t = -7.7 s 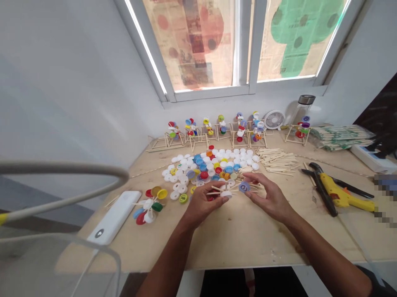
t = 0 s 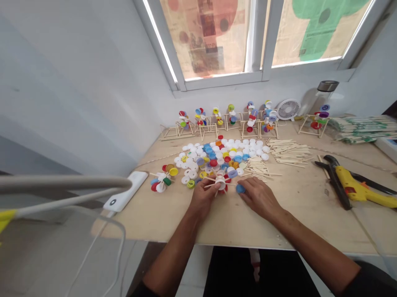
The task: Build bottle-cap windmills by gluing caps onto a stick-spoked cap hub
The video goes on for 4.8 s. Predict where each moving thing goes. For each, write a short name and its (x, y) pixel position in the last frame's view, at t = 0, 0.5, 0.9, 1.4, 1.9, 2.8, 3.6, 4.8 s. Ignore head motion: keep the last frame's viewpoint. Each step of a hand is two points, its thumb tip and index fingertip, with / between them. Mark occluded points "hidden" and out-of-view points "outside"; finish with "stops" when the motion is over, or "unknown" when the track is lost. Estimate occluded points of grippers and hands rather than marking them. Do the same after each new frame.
white cap hub with stick spokes: (220, 182) (216, 195) (218, 195) (218, 195) (217, 194) (218, 198) stops
lavender bottle cap with logo: (231, 172) (226, 182) (226, 183) (227, 182) (226, 181) (228, 187) (228, 188) (219, 185)
yellow hot glue gun: (352, 184) (352, 184) (353, 186) (350, 183) (325, 192) (255, 216) (257, 214) (251, 222)
left hand: (221, 185)/(219, 179) (217, 198)/(215, 191) (219, 199)/(216, 195) (221, 199)/(217, 193) (220, 200)/(215, 191) (221, 206)/(215, 193) (221, 206)/(215, 194) (219, 206)/(210, 196)
right hand: (241, 192)/(238, 186) (236, 190)/(230, 181) (342, 189)/(337, 177) (356, 195)/(351, 183) unknown

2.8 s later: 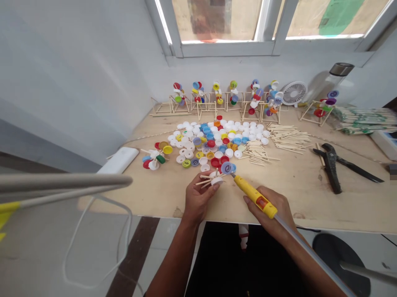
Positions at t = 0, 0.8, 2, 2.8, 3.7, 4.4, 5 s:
lavender bottle cap with logo: (226, 168) (226, 169) (218, 166) (217, 170) (216, 170) (212, 166) (210, 165)
yellow hot glue gun: (256, 196) (257, 195) (250, 202) (252, 199) (254, 199) (266, 196) (380, 176)
left hand: (219, 186)/(213, 174) (219, 186)/(213, 174) (217, 186)/(207, 176) (219, 188)/(210, 178) (218, 187)/(209, 178) (217, 187)/(205, 179) (213, 186)/(205, 177)
right hand: (248, 198)/(258, 208) (249, 197)/(260, 207) (243, 205)/(254, 213) (245, 202)/(256, 211) (246, 202)/(258, 211) (249, 200)/(263, 209) (338, 175)/(338, 173)

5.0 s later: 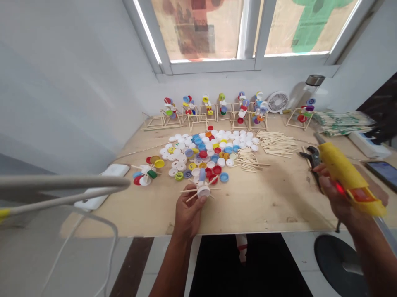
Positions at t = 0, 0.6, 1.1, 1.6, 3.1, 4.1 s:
white cap hub with stick spokes: (203, 191) (201, 189) (196, 191) (196, 192) (202, 195) (186, 198)
lavender bottle cap with logo: (202, 176) (198, 172) (193, 174) (195, 175) (209, 179) (186, 181)
yellow hot glue gun: (349, 176) (334, 172) (327, 174) stops
red bottle cap: (213, 179) (213, 179) (213, 179) (213, 179) (216, 182) (198, 181)
left hand: (206, 197)/(198, 188) (201, 196)/(197, 188) (196, 198)/(192, 189) (197, 199)/(191, 189) (203, 201)/(199, 189) (186, 204)/(182, 195)
right hand: (318, 177)/(320, 174) (330, 174)/(333, 171) (318, 185)/(317, 174) (226, 180)/(224, 172) (217, 189)/(211, 182) (232, 173)/(229, 170)

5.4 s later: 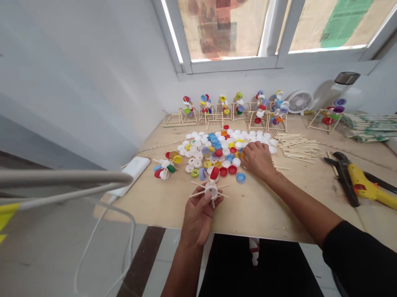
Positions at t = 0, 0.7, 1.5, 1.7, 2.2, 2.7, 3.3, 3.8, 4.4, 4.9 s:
white cap hub with stick spokes: (211, 191) (222, 196) (224, 196) (224, 196) (230, 199) (234, 206) (225, 209) (214, 203) (207, 200) (208, 198)
lavender bottle cap with logo: (202, 174) (214, 182) (216, 182) (209, 181) (215, 186) (215, 198) (204, 205) (192, 201) (186, 199) (188, 197)
red bottle cap: (215, 173) (227, 179) (229, 180) (223, 176) (228, 180) (227, 189) (212, 195) (199, 190) (193, 188) (194, 186)
orange bottle cap: (242, 154) (245, 184) (239, 188) (237, 184) (243, 187) (244, 190) (228, 192) (215, 187) (208, 184) (210, 182)
left hand: (212, 194)/(207, 188) (224, 200)/(217, 191) (226, 201)/(220, 192) (226, 200)/(220, 190) (233, 205)/(225, 194) (232, 214)/(229, 200) (227, 215)/(225, 205) (213, 206)/(210, 200) (207, 202)/(203, 197) (209, 200)/(205, 196)
right hand: (244, 158)/(244, 154) (245, 192)/(244, 179) (242, 199)/(240, 179) (242, 200)/(241, 181) (235, 203)/(233, 194) (238, 211)/(234, 200) (228, 211)/(229, 204) (238, 188)/(236, 185) (221, 163)/(221, 164) (221, 160)/(221, 162)

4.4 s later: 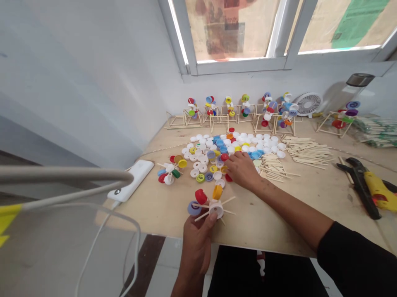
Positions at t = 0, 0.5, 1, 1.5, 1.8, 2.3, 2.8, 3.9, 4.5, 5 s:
white cap hub with stick spokes: (216, 210) (217, 207) (216, 208) (210, 204) (209, 205) (208, 204) (208, 204) (208, 205) (196, 222) (191, 222)
lavender bottle cap with logo: (194, 208) (196, 206) (195, 207) (189, 203) (188, 204) (187, 203) (187, 204) (187, 204) (172, 225) (168, 226)
red bottle cap: (201, 196) (202, 195) (202, 195) (195, 192) (194, 192) (193, 192) (192, 193) (192, 193) (176, 211) (172, 212)
orange bottle cap: (218, 192) (219, 191) (218, 190) (211, 186) (209, 187) (208, 187) (207, 187) (208, 187) (194, 203) (189, 204)
red bottle cap: hidden hidden hidden hidden hidden hidden (242, 166) (257, 175) (263, 179) (263, 179)
left hand: (216, 212)/(212, 206) (218, 210)/(214, 205) (216, 211)/(212, 205) (210, 206)/(208, 202) (207, 207)/(205, 205) (206, 205)/(206, 201) (206, 205)/(205, 203) (206, 206)/(206, 202) (195, 225)/(194, 220) (191, 226)/(191, 220)
right hand: (228, 168)/(228, 169) (228, 165)/(227, 166) (231, 164)/(229, 166) (233, 170)/(234, 170) (214, 160)/(209, 152) (219, 158)/(215, 156) (245, 183)/(240, 179) (254, 178)/(250, 175) (207, 186)/(206, 181) (200, 187)/(200, 187)

